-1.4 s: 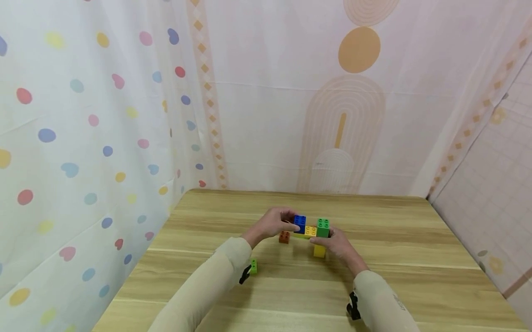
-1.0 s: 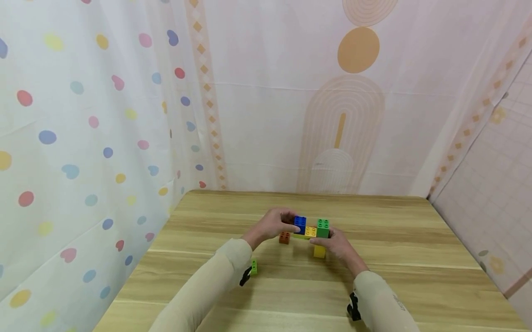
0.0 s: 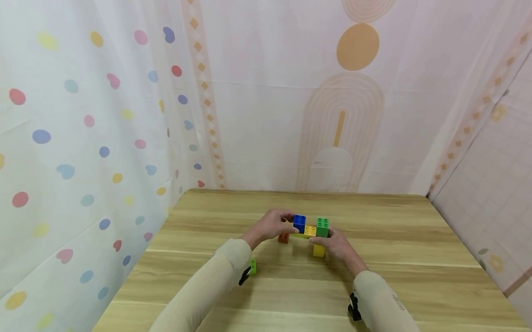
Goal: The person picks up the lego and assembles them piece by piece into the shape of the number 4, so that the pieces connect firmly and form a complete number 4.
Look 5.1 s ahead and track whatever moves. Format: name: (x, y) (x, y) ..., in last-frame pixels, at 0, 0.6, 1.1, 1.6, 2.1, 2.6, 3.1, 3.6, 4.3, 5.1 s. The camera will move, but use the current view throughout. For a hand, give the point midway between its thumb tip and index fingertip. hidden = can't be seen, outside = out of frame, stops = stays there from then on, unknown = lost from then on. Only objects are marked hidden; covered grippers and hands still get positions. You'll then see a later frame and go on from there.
left hand: (287, 224) (288, 226) (288, 227) (288, 227) (288, 228) (283, 231) (265, 228) (245, 233) (237, 255) (241, 265)

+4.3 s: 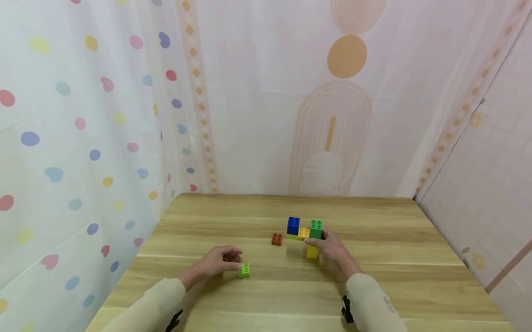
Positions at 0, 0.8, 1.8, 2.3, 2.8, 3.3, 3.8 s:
lime green square lego brick: (244, 269) (244, 269) (246, 257) (251, 239) (257, 222) (268, 212) hidden
left hand: (231, 257) (234, 268) (236, 257) (240, 238) (246, 222) (256, 213) unknown

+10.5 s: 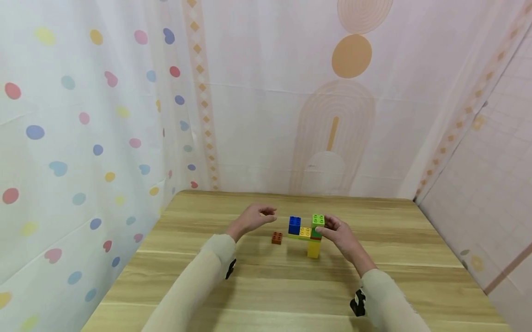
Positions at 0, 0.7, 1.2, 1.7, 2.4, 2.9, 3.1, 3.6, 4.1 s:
brown square lego brick: (277, 238) (277, 238) (277, 238) (277, 238) (277, 237) (270, 231) (268, 227) (269, 215) hidden
left hand: (265, 212) (263, 221) (265, 227) (266, 233) (266, 237) (259, 232) (257, 228) (257, 215) unknown
right hand: (304, 221) (300, 228) (298, 231) (299, 231) (298, 232) stops

